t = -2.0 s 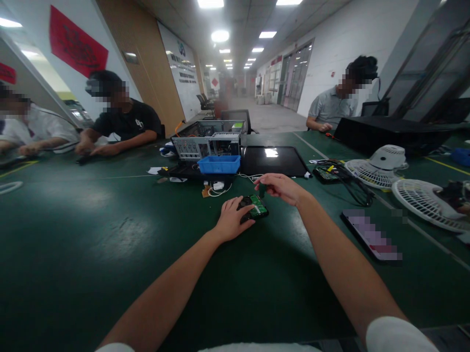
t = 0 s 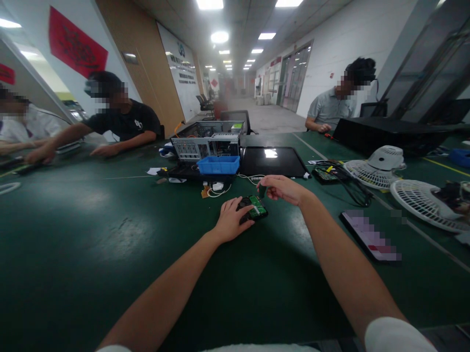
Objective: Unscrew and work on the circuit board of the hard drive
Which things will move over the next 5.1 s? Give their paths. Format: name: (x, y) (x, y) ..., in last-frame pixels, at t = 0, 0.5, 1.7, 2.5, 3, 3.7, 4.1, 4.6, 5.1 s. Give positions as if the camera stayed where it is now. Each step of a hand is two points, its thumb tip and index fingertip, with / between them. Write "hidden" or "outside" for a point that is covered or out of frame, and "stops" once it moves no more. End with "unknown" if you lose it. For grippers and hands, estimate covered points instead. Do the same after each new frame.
green-handled screwdriver: (262, 193) (264, 193) (263, 192) (263, 192) (262, 194) (266, 188) (267, 186) (269, 184) (271, 185)
hard drive with green circuit board: (253, 209) (253, 209) (253, 209) (253, 209) (253, 209) (252, 209) (248, 215) stops
left hand: (252, 222)/(254, 206) (252, 222)/(254, 207) (252, 222)/(251, 204) (252, 222)/(253, 207) (251, 222)/(253, 207) (251, 223)/(253, 206) (247, 233)/(252, 207) (210, 204)/(208, 206) (215, 203)/(215, 206)
right hand: (261, 183)/(259, 187) (261, 183)/(256, 186) (263, 182)/(257, 185) (260, 181)/(262, 186) (259, 183)/(260, 187) (265, 174)/(262, 184) (266, 173)/(263, 183) (268, 171)/(264, 180) (263, 177)/(264, 179)

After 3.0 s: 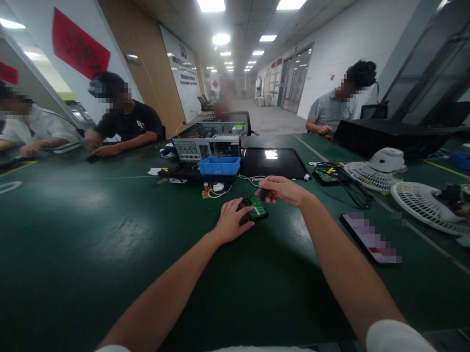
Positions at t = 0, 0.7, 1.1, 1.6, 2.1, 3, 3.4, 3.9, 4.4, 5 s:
green-handled screwdriver: (263, 196) (267, 189) (268, 187) (270, 185) (272, 186) (253, 192) (255, 192) (261, 199) (259, 200) (257, 202)
hard drive with green circuit board: (253, 209) (253, 210) (249, 216) stops
left hand: (252, 224)/(253, 208) (251, 224)/(254, 208) (248, 234)/(253, 208) (210, 205)/(209, 207) (216, 204)/(215, 207) (244, 195)/(243, 201) (246, 201)/(244, 203) (254, 233)/(256, 214) stops
right hand: (260, 184)/(261, 188) (266, 175)/(263, 185) (267, 174)/(264, 184) (269, 172)/(265, 181) (264, 178)/(265, 180) (243, 199)/(243, 200) (248, 199)/(248, 200) (260, 202)/(260, 201) (259, 203)/(259, 202) (258, 205)/(259, 203)

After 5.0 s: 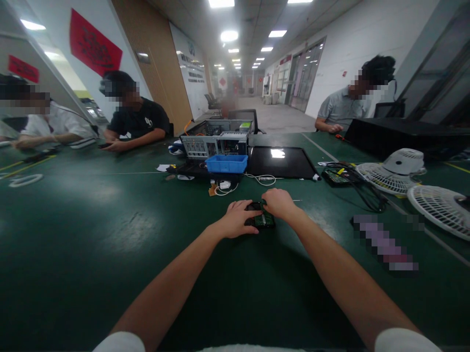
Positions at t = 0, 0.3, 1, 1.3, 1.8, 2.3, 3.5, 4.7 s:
green-handled screwdriver: (264, 201) (271, 191) (272, 184) (272, 184) (273, 184) (271, 184) (276, 185) (274, 187)
right hand: (265, 204)/(266, 202) (268, 192)/(269, 193) (264, 179)/(270, 185) (265, 180)/(270, 185) (266, 180)/(269, 184) (269, 181)/(265, 169) (271, 178)/(272, 177) (271, 188)/(269, 184)

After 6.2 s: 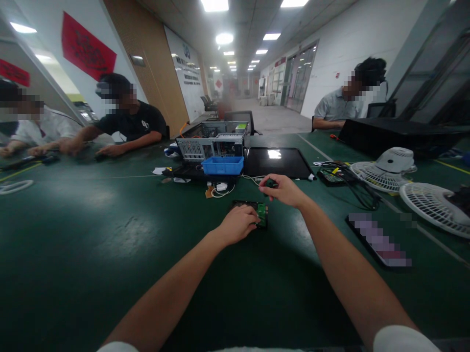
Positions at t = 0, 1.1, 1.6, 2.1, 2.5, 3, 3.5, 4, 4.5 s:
green-handled screwdriver: (269, 186) (265, 191) (267, 192) (267, 193) (267, 191) (266, 192) (265, 193) (264, 190) (261, 191)
right hand: (261, 189)/(261, 186) (264, 182)/(260, 189) (265, 181)/(261, 190) (262, 181)/(262, 191) (263, 176)/(261, 191) (264, 178)/(261, 191) (259, 179)/(259, 190) (262, 175)/(259, 187) (260, 181)/(256, 186)

